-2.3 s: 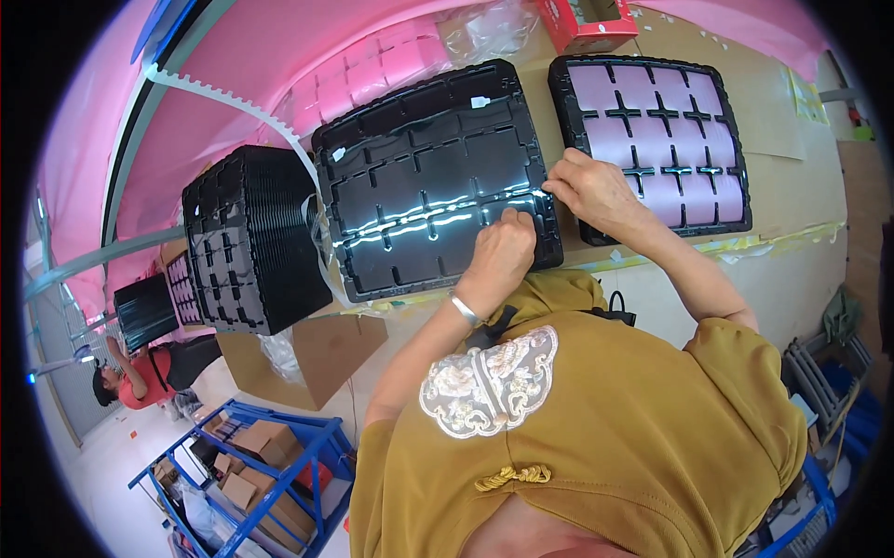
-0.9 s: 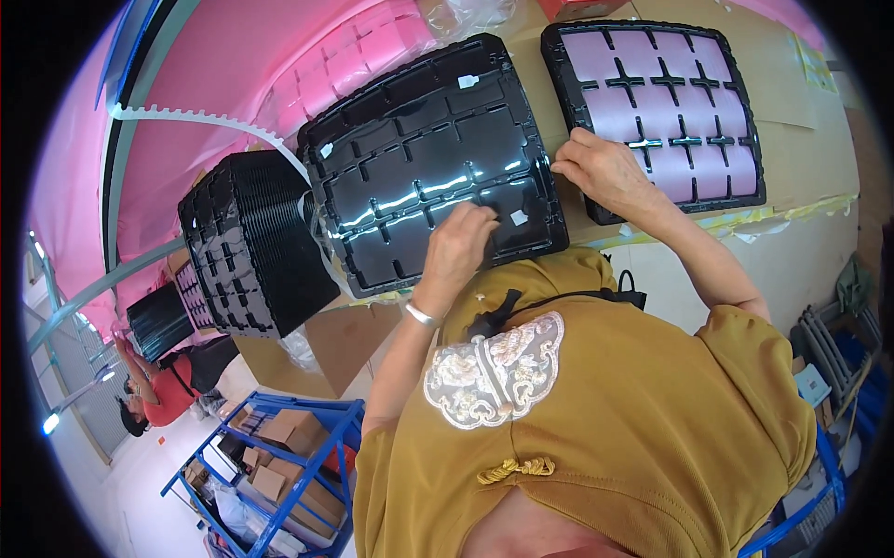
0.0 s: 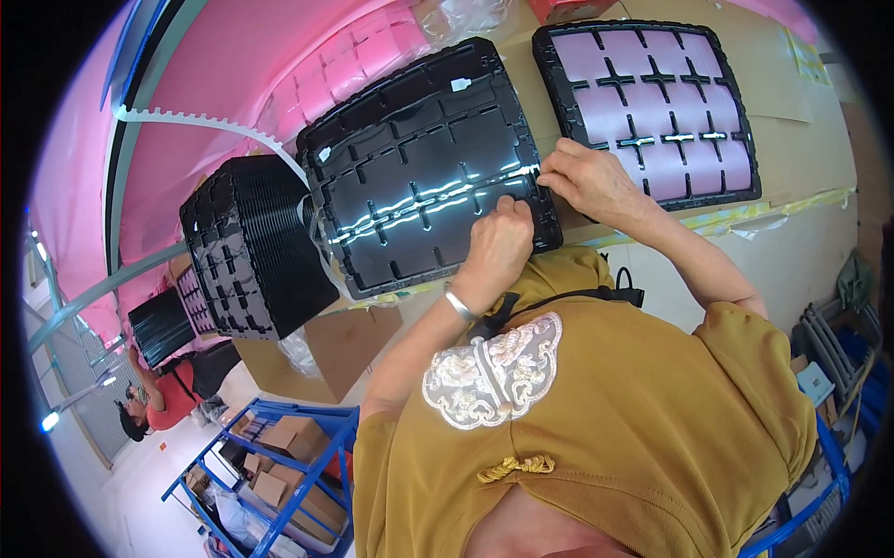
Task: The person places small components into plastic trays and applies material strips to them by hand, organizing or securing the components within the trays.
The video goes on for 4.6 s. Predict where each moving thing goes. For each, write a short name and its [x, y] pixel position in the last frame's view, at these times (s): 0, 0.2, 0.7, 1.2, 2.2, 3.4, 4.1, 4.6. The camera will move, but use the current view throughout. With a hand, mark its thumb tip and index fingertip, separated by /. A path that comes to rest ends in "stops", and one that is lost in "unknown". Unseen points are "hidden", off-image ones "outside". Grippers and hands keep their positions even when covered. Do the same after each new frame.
small white tape liner: [460, 85] [460, 85] [460, 85] [460, 85] [475, 87] hidden [361, 204] hidden
left hand: [519, 221]/[514, 219] [513, 219]/[510, 216] [517, 216]/[513, 212] [514, 221]/[516, 213] [470, 87]/[460, 93] [460, 85]/[452, 88] [358, 212]/[357, 203] [298, 183]/[317, 188]
right hand: [548, 180]/[554, 173] [550, 178]/[557, 172] [546, 178]/[554, 171] [549, 176]/[554, 171] [558, 168]/[565, 162] [558, 167]/[564, 163] [413, 116]/[410, 109] [338, 122]/[342, 121]

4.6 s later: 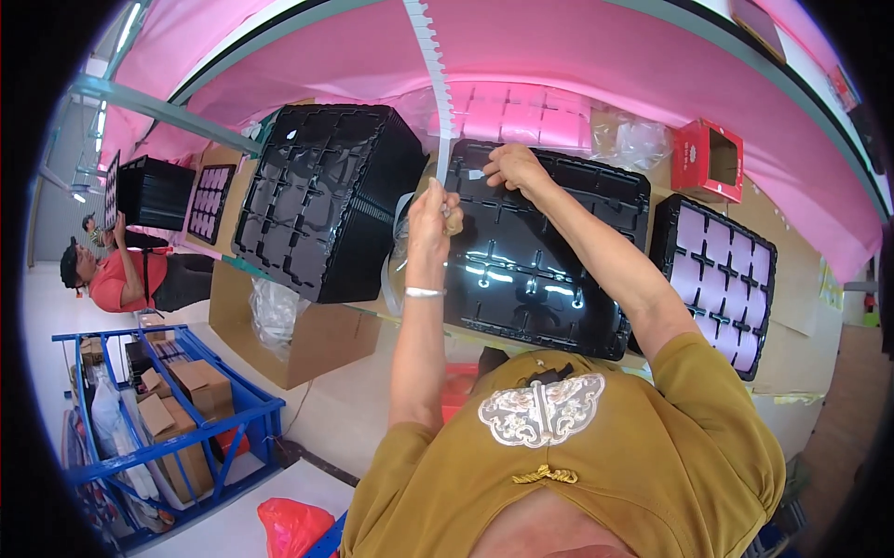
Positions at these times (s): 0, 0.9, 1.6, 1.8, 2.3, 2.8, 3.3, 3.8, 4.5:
small white tape liner: [475, 174] hidden [524, 182] hidden hidden hidden hidden hidden hidden
left hand: [438, 181]/[449, 197] [480, 177]/[473, 178] [509, 185]/[512, 186] [604, 159]/[602, 162] [724, 123]/[704, 130] [653, 148]/[652, 139] [442, 151]/[433, 135] [421, 150]/[416, 132] [446, 120]/[439, 112]
right hand: [493, 157]/[490, 157] [536, 158]/[528, 157] [565, 141]/[538, 146] [625, 149]/[597, 145] [718, 198]/[726, 189] [697, 197]/[704, 183] [597, 174]/[602, 160] [590, 169]/[598, 159] [573, 136]/[585, 128]

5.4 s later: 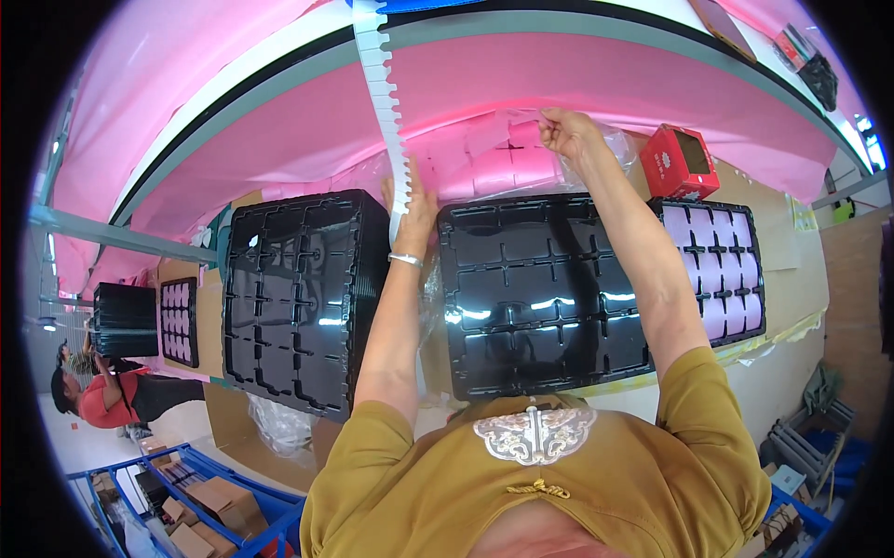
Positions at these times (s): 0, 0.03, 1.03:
pink slotted film sheet: [482, 146] [482, 146] [556, 216]
left hand: [440, 190]/[417, 159] [434, 191]/[410, 161] [454, 294]/[458, 284]
right hand: [541, 111]/[543, 111] [540, 107]/[542, 108] [648, 225]/[649, 208]

